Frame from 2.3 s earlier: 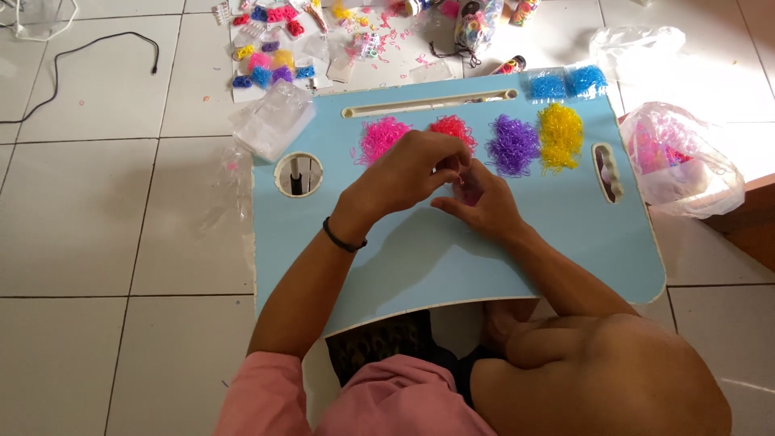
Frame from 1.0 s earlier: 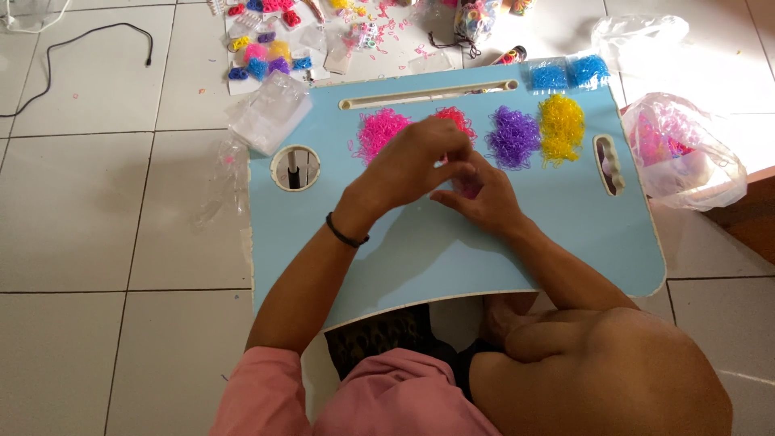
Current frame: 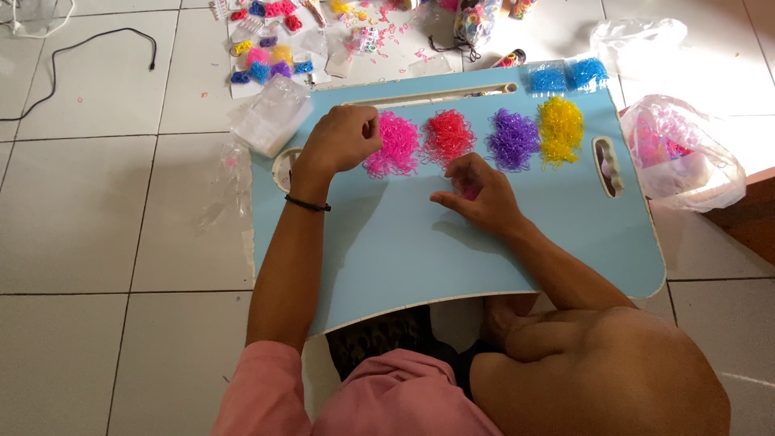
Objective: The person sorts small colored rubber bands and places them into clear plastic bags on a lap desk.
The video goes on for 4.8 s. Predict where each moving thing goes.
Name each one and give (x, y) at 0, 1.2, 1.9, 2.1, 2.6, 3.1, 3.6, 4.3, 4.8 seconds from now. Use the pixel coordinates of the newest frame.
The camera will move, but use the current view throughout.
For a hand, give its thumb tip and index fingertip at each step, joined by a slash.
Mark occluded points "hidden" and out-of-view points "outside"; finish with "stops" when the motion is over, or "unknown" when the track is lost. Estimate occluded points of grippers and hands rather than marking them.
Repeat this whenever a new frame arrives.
left hand: (376, 134)/(373, 144) (454, 167)/(470, 161) (455, 152)/(459, 142) (460, 156)/(462, 149) (392, 163)/(383, 160) (376, 143)/(382, 144) (437, 153)/(433, 154) (454, 169)/(464, 166) (426, 160)/(425, 165)

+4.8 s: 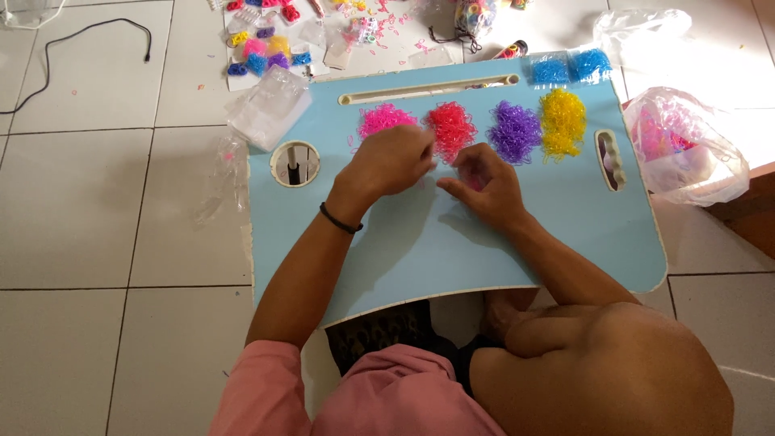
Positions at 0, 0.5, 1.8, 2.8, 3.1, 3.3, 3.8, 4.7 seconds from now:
left hand: (427, 155)/(426, 160) (435, 157)/(431, 157) (378, 151)/(373, 151) (434, 150)/(433, 149) (454, 161)/(463, 160) (457, 163)/(467, 155) (463, 163)/(474, 157) (380, 143)/(373, 147)

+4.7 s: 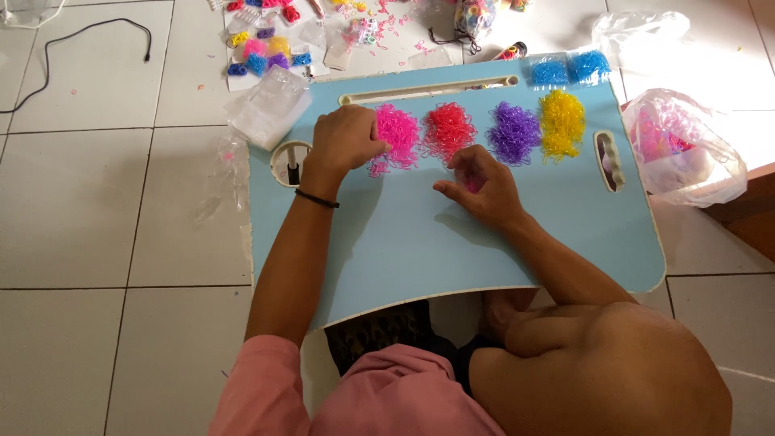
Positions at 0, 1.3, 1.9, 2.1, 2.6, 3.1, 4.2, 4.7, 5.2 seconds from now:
left hand: (378, 143)/(370, 147) (420, 141)/(423, 137) (453, 160)/(464, 154) (453, 158)/(464, 152) (463, 164)/(465, 158) (463, 156)/(470, 150) (412, 181)/(416, 178) (445, 170)/(439, 167) (436, 155)/(429, 152)

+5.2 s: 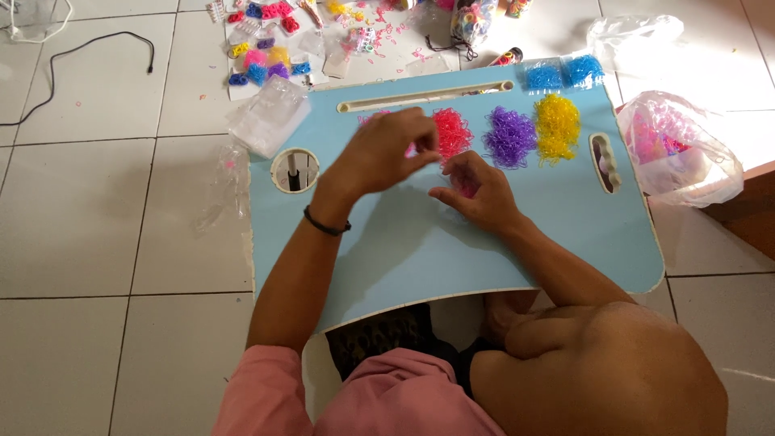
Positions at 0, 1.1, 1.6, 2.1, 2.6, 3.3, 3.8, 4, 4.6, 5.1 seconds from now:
left hand: (434, 159)/(427, 155) (370, 137)/(376, 138) (424, 153)/(424, 153) (451, 171)/(463, 163) (462, 168)/(472, 162) (419, 155)/(417, 153) (407, 146)/(405, 146) (417, 146)/(418, 145) (408, 143)/(416, 133) (411, 138)/(412, 124)

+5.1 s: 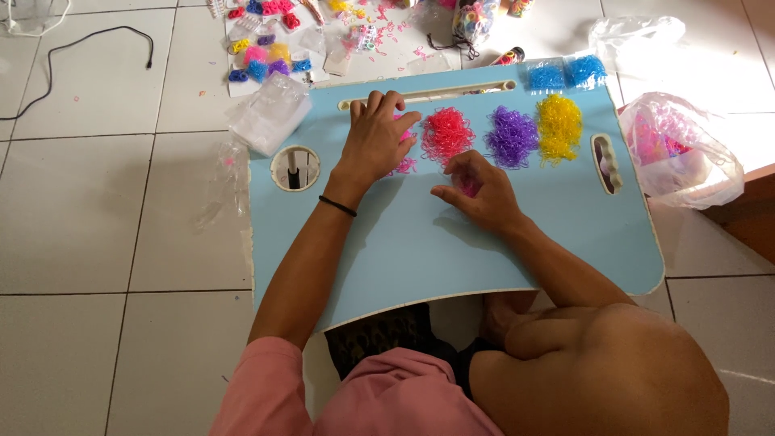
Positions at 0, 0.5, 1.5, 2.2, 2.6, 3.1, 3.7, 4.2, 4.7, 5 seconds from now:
left hand: (412, 137)/(413, 123) (410, 135)/(406, 122) (435, 145)/(434, 137) (440, 134)/(438, 134) (441, 140)/(440, 138) (446, 144)/(440, 146) (463, 158)/(462, 159) (393, 139)/(392, 132) (382, 127)/(390, 129) (414, 135)/(417, 134)

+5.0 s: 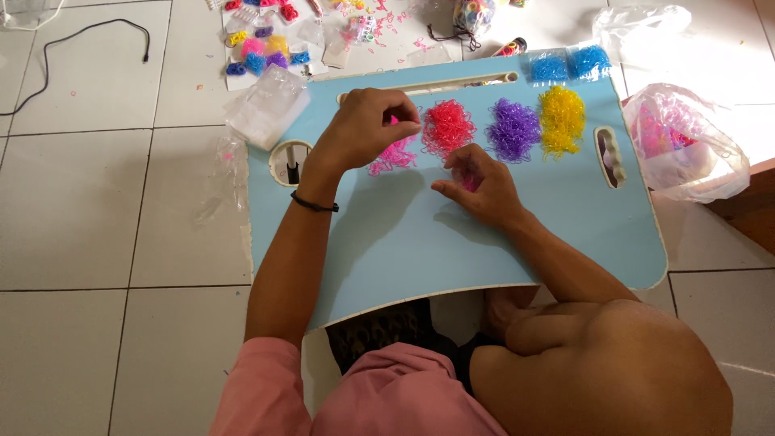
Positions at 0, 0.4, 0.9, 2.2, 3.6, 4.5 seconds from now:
left hand: (415, 128)/(418, 126) (462, 159)/(465, 159) (463, 156)/(466, 157) (408, 124)/(402, 128) (389, 154)/(363, 143) (359, 151)/(358, 154)

